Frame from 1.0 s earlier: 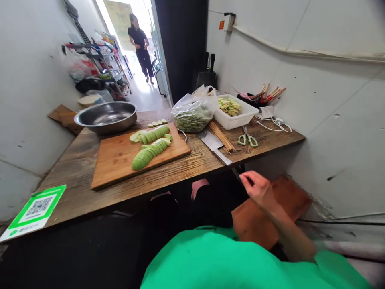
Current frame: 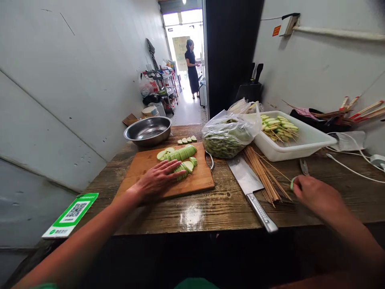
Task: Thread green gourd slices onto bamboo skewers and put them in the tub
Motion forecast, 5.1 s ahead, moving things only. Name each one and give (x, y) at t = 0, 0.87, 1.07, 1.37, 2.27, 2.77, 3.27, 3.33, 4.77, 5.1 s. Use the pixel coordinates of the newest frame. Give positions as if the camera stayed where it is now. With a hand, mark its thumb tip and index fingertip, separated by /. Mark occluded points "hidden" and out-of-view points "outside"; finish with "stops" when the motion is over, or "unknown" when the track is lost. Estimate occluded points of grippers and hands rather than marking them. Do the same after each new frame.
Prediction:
bamboo skewer: (277, 170) (243, 221) (244, 225) (234, 207) (149, 160) (145, 176) (147, 175) (147, 176) (138, 171) (138, 171)
green gourd slice: hidden hidden hidden hidden (140, 151) (137, 156) (139, 156) (138, 156) (135, 157) (134, 157)
left hand: (173, 181)/(185, 174) (191, 177)/(198, 166) (189, 173)/(195, 169) (169, 157)/(171, 149) (138, 151)/(137, 150) (135, 158)/(133, 156) (136, 159)/(133, 156) (135, 159)/(132, 156) (132, 158)/(129, 156) (132, 158)/(129, 157)
right hand: (294, 186)/(297, 192) (256, 263)/(244, 242) (252, 259)/(241, 239) (239, 237)/(232, 224) (167, 184)/(162, 177) (159, 195)/(154, 183) (160, 196)/(156, 181) (160, 197)/(156, 183) (146, 188)/(144, 176) (147, 187)/(144, 176)

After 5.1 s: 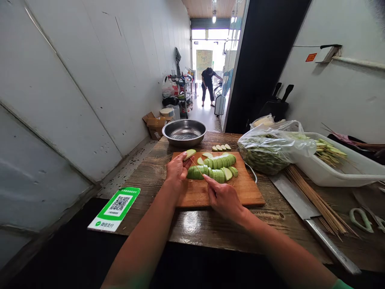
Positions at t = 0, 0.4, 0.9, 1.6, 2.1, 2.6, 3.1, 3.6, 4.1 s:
bamboo skewer: (198, 169) (199, 169) (201, 169) (205, 169) (204, 166) (202, 164) (206, 163) (211, 162) (217, 158)
green gourd slice: (189, 153) (190, 154) (194, 155) (199, 156) (197, 154) (196, 154) (204, 157) (210, 160) (219, 161)
left hand: (186, 154)/(185, 152) (187, 154)/(186, 152) (190, 155)/(190, 152) (195, 158)/(195, 156) (192, 153)/(194, 153) (192, 154)/(194, 152) (199, 155)/(201, 154) (205, 159)/(208, 158) (216, 158)/(217, 158)
right hand: (209, 188)/(203, 175) (209, 187)/(204, 175) (211, 187)/(205, 175) (212, 185)/(207, 173) (210, 183)/(205, 171) (209, 184)/(206, 170) (210, 182)/(207, 168) (215, 178)/(212, 176) (224, 167)/(219, 173)

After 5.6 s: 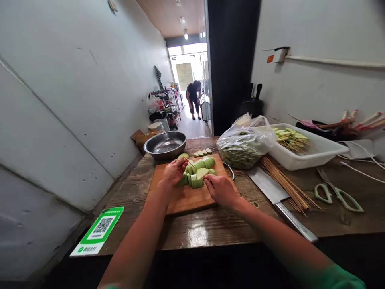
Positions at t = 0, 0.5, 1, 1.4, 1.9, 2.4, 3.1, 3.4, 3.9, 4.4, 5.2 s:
bamboo skewer: (201, 173) (198, 180) (198, 180) (198, 180) (199, 181) (200, 179) (199, 181) (200, 180) (200, 181) (200, 179) (202, 175)
green gourd slice: (202, 173) (200, 182) (200, 183) (201, 183) (201, 184) (202, 183) (202, 183) (202, 184) (202, 184) (202, 183) (202, 176)
green gourd slice: (183, 157) (180, 163) (183, 165) (182, 165) (183, 166) (182, 166) (184, 166) (184, 166) (186, 166) (190, 168) (198, 169)
left hand: (185, 158)/(184, 159) (177, 164)/(178, 161) (180, 165)/(181, 162) (180, 165)/(181, 163) (181, 165)/(182, 163) (180, 165)/(181, 163) (181, 165)/(182, 163) (182, 165)/(183, 164) (184, 165)/(185, 164) (187, 167)/(188, 165) (197, 169)/(198, 167)
right hand: (207, 181)/(205, 184) (204, 189)/(202, 193) (204, 190)/(203, 195) (204, 190)/(203, 196) (205, 191)/(204, 197) (206, 190)/(204, 195) (206, 191)/(204, 196) (206, 191)/(205, 197) (206, 191)/(205, 197) (206, 189)/(206, 197) (205, 185)/(204, 190)

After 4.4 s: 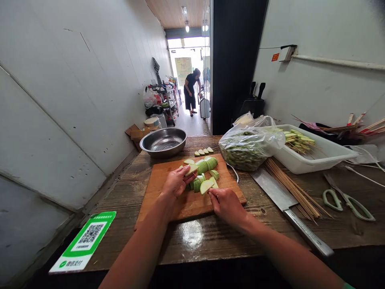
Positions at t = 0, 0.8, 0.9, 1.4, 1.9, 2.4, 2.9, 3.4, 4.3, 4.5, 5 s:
bamboo skewer: (205, 182) (206, 177) (207, 174) (243, 150) (244, 153) (234, 156) (204, 182) (202, 183) (203, 185) stops
green gourd slice: (206, 186) (206, 179) (209, 176) (243, 152) (245, 153) (235, 155) (205, 183) (204, 185) (205, 187) stops
green gourd slice: (192, 169) (202, 171) (204, 169) (242, 144) (244, 144) (232, 148) (199, 177) (197, 179) (199, 181) stops
green gourd slice: hidden hidden hidden hidden hidden (217, 164) (179, 164) (181, 166) (187, 168) (187, 169) (190, 171)
left hand: (190, 168)/(191, 166) (201, 171)/(202, 169) (197, 166)/(199, 164) (217, 173)/(223, 171) (218, 186)/(225, 182) (216, 169)/(217, 163) (178, 161)/(178, 163) (178, 164)/(180, 163) (184, 168)/(186, 165) (186, 168)/(187, 166) (188, 170)/(190, 167)
right hand: (210, 194)/(211, 202) (209, 189)/(208, 194) (212, 184)/(210, 190) (244, 160)/(236, 162) (245, 160)/(237, 163) (236, 164)/(230, 168) (211, 192)/(209, 195) (210, 194)/(209, 197) (210, 195)/(211, 201) stops

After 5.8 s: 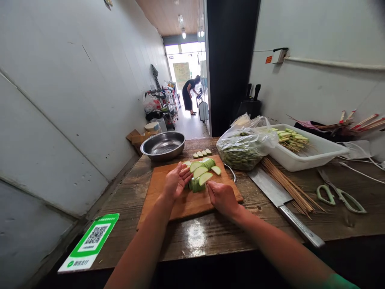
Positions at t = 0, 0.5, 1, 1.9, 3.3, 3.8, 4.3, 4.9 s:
bamboo skewer: (204, 177) (207, 170) (208, 170) (203, 172) (237, 151) (245, 150) (244, 163) (242, 182)
green gourd slice: (205, 178) (209, 171) (209, 171) (205, 176) (238, 153) (246, 149) (244, 162) (242, 180)
green gourd slice: (200, 172) (205, 163) (203, 163) (200, 167) (235, 144) (244, 141) (242, 154) (239, 175)
green gourd slice: (196, 166) (200, 157) (199, 156) (194, 162) (232, 137) (242, 133) (241, 148) (238, 170)
green gourd slice: (216, 170) (216, 170) (216, 170) (216, 170) (216, 170) (219, 163) (208, 168) (205, 198)
left hand: (183, 164)/(187, 165) (206, 169)/(206, 167) (206, 168)/(205, 167) (198, 161)/(199, 161) (206, 160)/(204, 150) (222, 168)/(223, 164) (213, 174)/(213, 162) (205, 210)/(201, 204)
right hand: (209, 186)/(208, 191) (211, 180)/(207, 181) (211, 181)/(206, 183) (208, 184)/(209, 192) (236, 162)/(230, 167) (247, 157)/(238, 161) unknown

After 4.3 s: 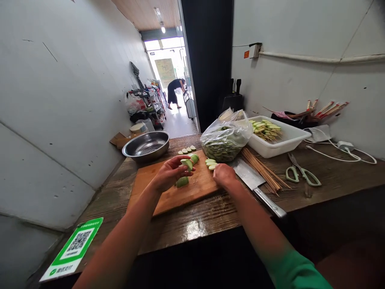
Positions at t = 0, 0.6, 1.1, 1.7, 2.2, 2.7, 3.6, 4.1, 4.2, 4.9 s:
bamboo skewer: (216, 156) (214, 173) (214, 173) (215, 173) (216, 172) (189, 195) stops
green gourd slice: (217, 155) (213, 171) (213, 171) (214, 170) (216, 171) (191, 198) (189, 197) (190, 197) stops
green gourd slice: (214, 148) (211, 167) (211, 167) (212, 166) (211, 165) (184, 192) (182, 190) (182, 190) stops
green gourd slice: (212, 143) (209, 163) (209, 163) (210, 161) (207, 159) (177, 186) (176, 185) (177, 185) (177, 185) (180, 185)
green gourd slice: (188, 165) (185, 193) (185, 192) (172, 167) (163, 170) (162, 170) (166, 172) (167, 173) (167, 173) (173, 175)
small green gourd piece: hidden hidden (190, 188) (202, 171) stops
left hand: (188, 169)/(189, 158) (183, 202)/(177, 198) (182, 197)/(183, 191) (175, 169)/(175, 162) (167, 168)/(165, 168) (162, 172)/(160, 170) (165, 174)/(163, 172) (166, 175)/(163, 174) (166, 175)/(163, 174) (170, 176)/(168, 175)

